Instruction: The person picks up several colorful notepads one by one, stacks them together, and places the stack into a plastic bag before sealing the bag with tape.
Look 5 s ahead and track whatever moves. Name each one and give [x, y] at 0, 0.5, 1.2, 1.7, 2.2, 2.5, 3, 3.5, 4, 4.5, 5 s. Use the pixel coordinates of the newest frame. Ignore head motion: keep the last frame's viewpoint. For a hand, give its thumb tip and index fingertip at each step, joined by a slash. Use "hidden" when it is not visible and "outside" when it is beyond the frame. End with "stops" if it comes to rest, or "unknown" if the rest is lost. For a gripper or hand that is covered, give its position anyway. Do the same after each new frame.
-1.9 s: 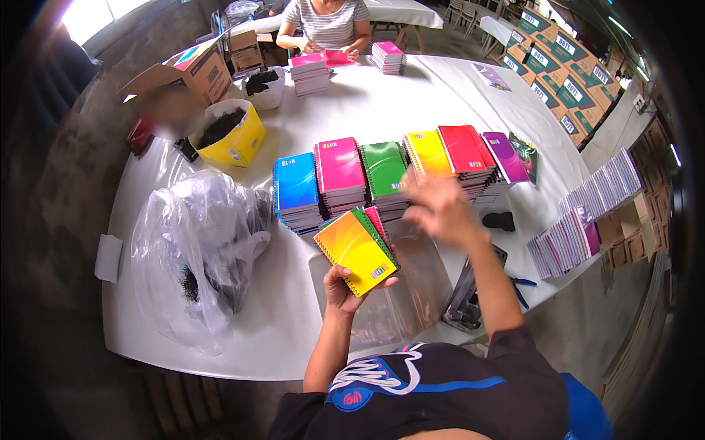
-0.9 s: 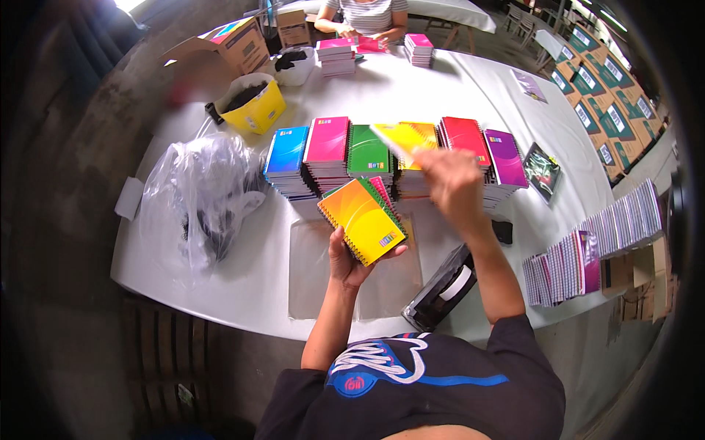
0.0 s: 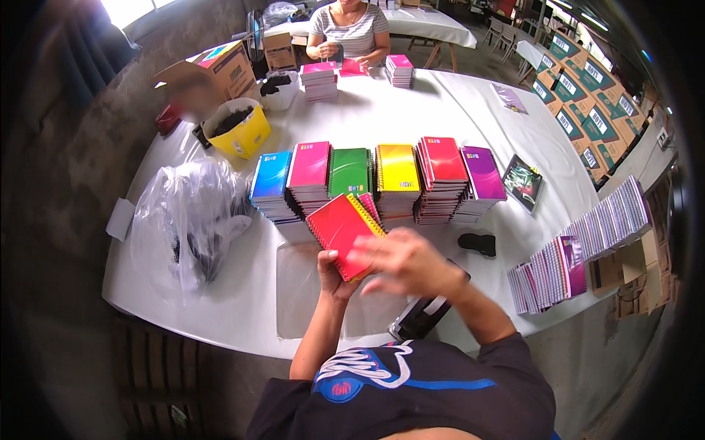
stack of colorful spiral notepads: [347, 232] [357, 238] [368, 237] [364, 253] [362, 296] [343, 292] [305, 325] [317, 316] [329, 298] [333, 290] [336, 288]
yellow spiral notepad: [367, 216] [381, 229] hidden hidden hidden hidden hidden hidden hidden hidden hidden
red spiral notepad: [443, 158] [426, 165] [366, 238] [364, 253] [353, 258] [333, 255] hidden hidden hidden hidden hidden
purple spiral notepad: [484, 173] [484, 173] [481, 171] [390, 200] [355, 304] [336, 297] [279, 326] hidden hidden hidden hidden
purple spiral notepad: hidden hidden hidden [482, 177] [483, 170] [405, 228] [311, 333] [316, 306] hidden hidden hidden
left hand: [327, 252]/[355, 226] [338, 255]/[365, 223] [351, 256]/[375, 227] [314, 254]/[368, 231] [322, 298]/[368, 279] [301, 291]/[355, 275] [271, 314]/[319, 309] [272, 283]/[289, 275] [322, 318]/[311, 271] [341, 307]/[317, 273] [348, 306]/[318, 272]
right hand: [372, 284]/[363, 245] [451, 186]/[442, 172] [487, 197]/[482, 175] [428, 218]/[421, 214] [481, 199]/[481, 168] [442, 235]/[437, 225] [337, 332]/[307, 347] [324, 330]/[325, 304] [328, 321]/[346, 273] [322, 313]/[343, 272] [332, 305]/[349, 272]

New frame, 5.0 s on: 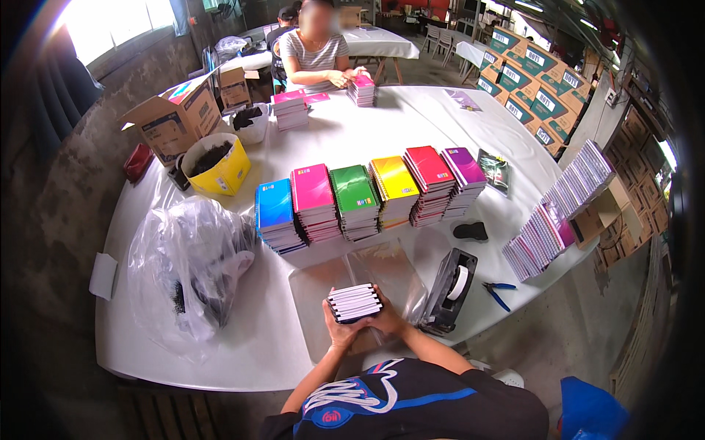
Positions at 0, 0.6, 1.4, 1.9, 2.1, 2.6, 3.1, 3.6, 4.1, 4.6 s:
stack of colorful spiral notepads: [355, 302] [356, 298] [371, 292] [369, 290] [369, 291] [369, 290] [369, 290] [368, 289] [354, 296] [352, 292]
clear plastic wrapping sheet: [359, 286] [359, 286] [357, 302] [356, 301] [355, 302] [352, 304] [355, 303] [353, 303] [355, 304] [361, 299]
left hand: [372, 316]/[333, 292] [369, 312]/[336, 292] [345, 322]/[319, 305] [347, 323]/[318, 307] [345, 324]/[315, 308] [319, 312]/[293, 293] [310, 309]/[307, 310] [332, 317]/[296, 287] [342, 329]/[319, 286] [362, 327]/[338, 278]
right hand: [355, 321]/[363, 285] [356, 314]/[363, 285] [365, 303]/[365, 290] [365, 303]/[366, 291] [364, 303]/[364, 290] [364, 301]/[365, 289] [365, 300]/[365, 290] [363, 300]/[364, 290] [349, 309]/[355, 299] [349, 306]/[374, 263]

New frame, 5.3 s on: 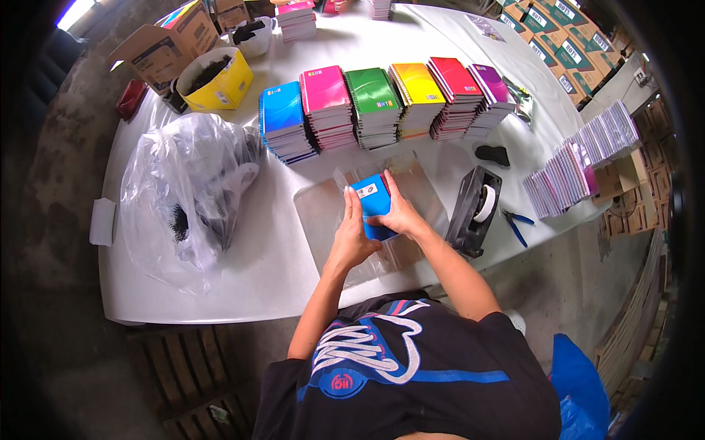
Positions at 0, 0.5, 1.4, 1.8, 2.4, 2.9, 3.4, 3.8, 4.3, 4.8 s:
stack of colorful spiral notepads: [373, 206] [370, 205] [367, 214] [370, 212] [371, 211] [366, 214] stops
clear plastic wrapping sheet: [382, 212] [382, 212] [378, 217] [379, 214] [383, 209] [378, 212] [376, 212] [365, 214] [374, 216] [367, 211]
left hand: [375, 244]/[346, 186] [394, 244]/[363, 184] [366, 237]/[363, 210] [367, 228]/[367, 220] [368, 226]/[367, 220] [365, 234]/[362, 218] [365, 221]/[374, 195] [362, 231]/[386, 198] [358, 237]/[364, 198] [363, 234]/[370, 199]
right hand: [366, 222]/[388, 171] [369, 217]/[393, 173] [407, 228]/[425, 211] [414, 226]/[449, 207] [429, 209]/[437, 201] [423, 209]/[425, 204] [414, 207]/[419, 208] [379, 224]/[380, 219] [415, 218]/[425, 202] [357, 157]/[350, 142]

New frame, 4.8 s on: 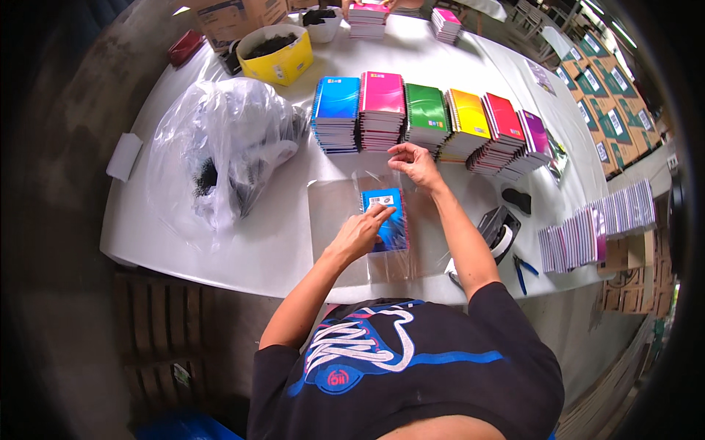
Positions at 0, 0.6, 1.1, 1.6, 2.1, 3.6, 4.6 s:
stack of colorful spiral notepads: [383, 220] [382, 221] [384, 222] [382, 220] [386, 223] [386, 220] [370, 225]
clear plastic wrapping sheet: [388, 219] [381, 226] [382, 227] [383, 227] [382, 230] [385, 224] [369, 230]
left hand: [378, 240]/[393, 208] [382, 245]/[372, 206] [397, 246]/[387, 201] [383, 225]/[381, 211] [379, 236]/[378, 206] [381, 233]/[353, 190] [351, 259]/[356, 229]
right hand: [391, 166]/[388, 150] [394, 223]/[389, 218] [391, 223]/[386, 218] [388, 228]/[356, 188] [475, 276]/[492, 278] [387, 229]/[396, 215] [379, 263]/[393, 217]

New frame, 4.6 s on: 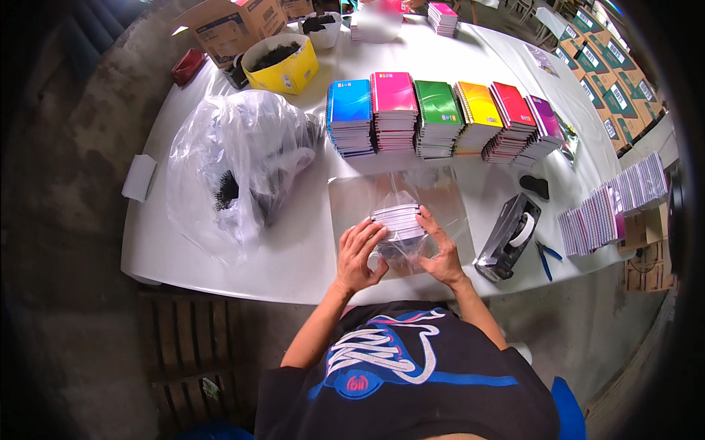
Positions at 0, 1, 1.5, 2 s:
left hand: [381, 258]/[385, 228] [381, 251]/[390, 230] [385, 255]/[406, 236] [402, 256]/[381, 239]
right hand: [409, 260]/[420, 214] [424, 256]/[435, 214] [422, 248]/[405, 229] [422, 243]/[409, 212]

